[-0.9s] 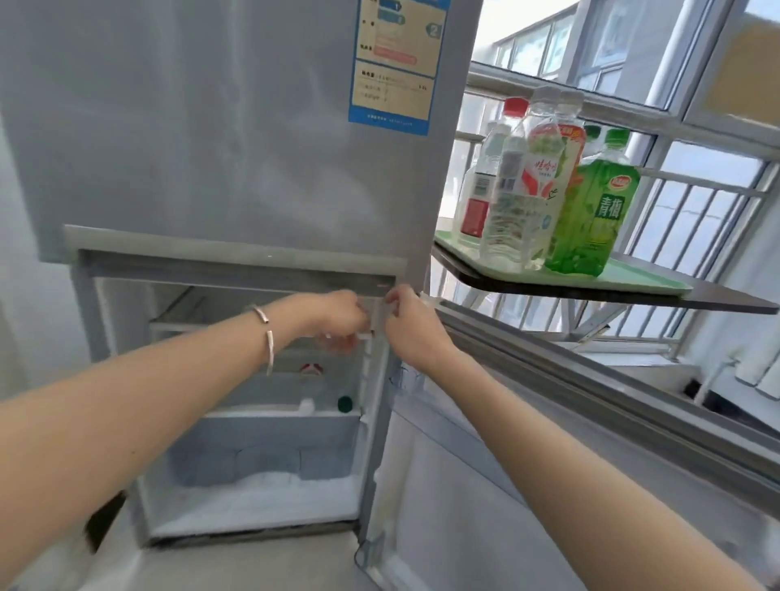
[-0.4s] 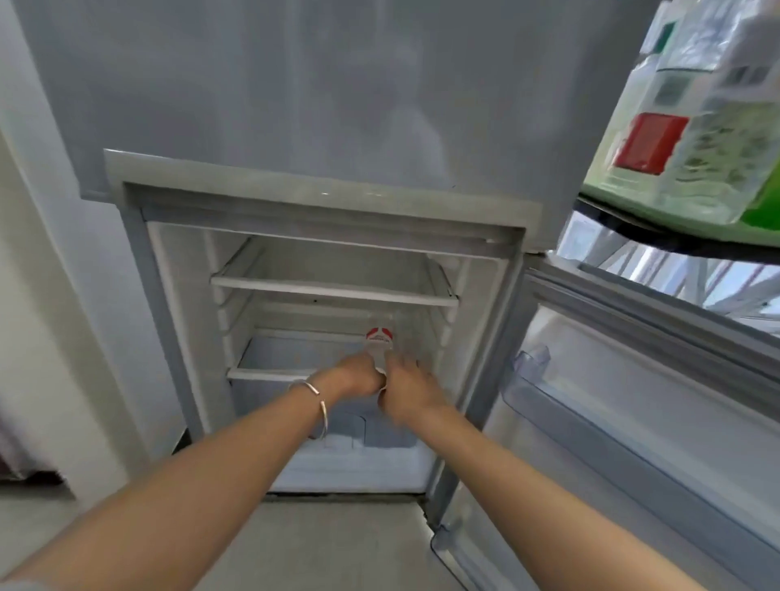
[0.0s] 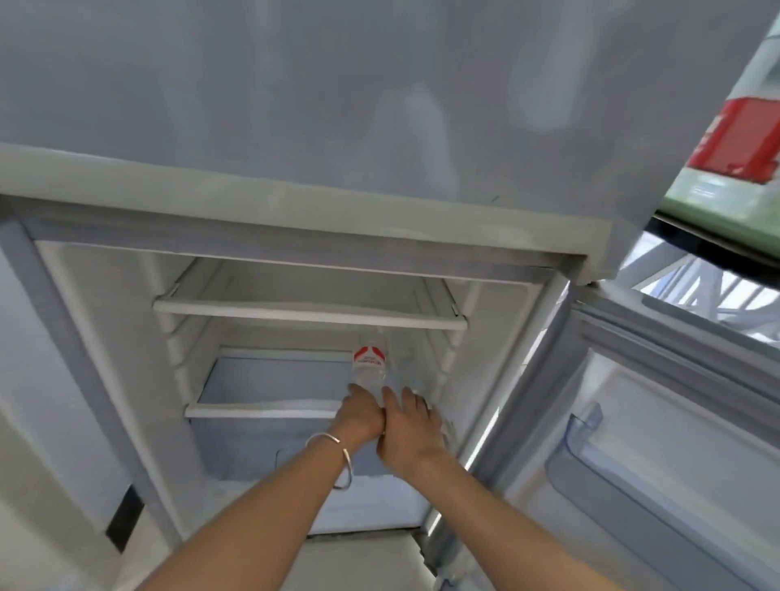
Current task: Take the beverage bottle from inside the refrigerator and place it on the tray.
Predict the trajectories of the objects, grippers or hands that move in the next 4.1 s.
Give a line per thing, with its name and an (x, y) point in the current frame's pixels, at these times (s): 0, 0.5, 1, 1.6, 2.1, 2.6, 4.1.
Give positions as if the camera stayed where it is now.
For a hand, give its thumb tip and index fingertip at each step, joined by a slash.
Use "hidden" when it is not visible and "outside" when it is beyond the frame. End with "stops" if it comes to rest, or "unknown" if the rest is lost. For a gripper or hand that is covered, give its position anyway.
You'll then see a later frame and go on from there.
clear water bottle with white cap and red-white label: (369, 364) (361, 359) (418, 415) hidden outside outside hidden
clear water bottle with dark green cap: (467, 431) (467, 431) (467, 431) (467, 431) (467, 431) hidden (415, 387)
left hand: (383, 402)/(348, 392) (350, 365)/(343, 385) (446, 292)/(396, 366) unknown
right hand: (382, 441)/(387, 384) (389, 435)/(395, 370) (364, 440)/(428, 359) unknown

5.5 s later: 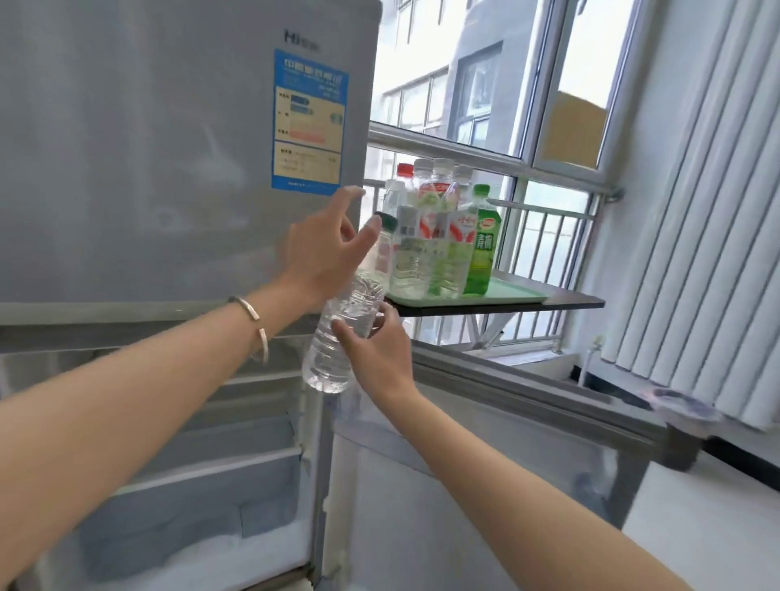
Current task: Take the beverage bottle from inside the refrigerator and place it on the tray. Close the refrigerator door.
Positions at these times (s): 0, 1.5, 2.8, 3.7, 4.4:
clear water bottle with dark green cap: (351, 305) (477, 232) (452, 239) stops
gray lower refrigerator door: (481, 494) (481, 494) (407, 529) (214, 476) (218, 472)
left hand: (379, 215)/(367, 194) (494, 255)/(490, 254) (355, 387)/(370, 369) (89, 410)/(91, 352) (91, 416)/(82, 353)
right hand: (329, 322)/(371, 302) (472, 258)/(485, 249) (342, 404)/(342, 408) (142, 411)/(174, 351) (159, 425)/(176, 348)

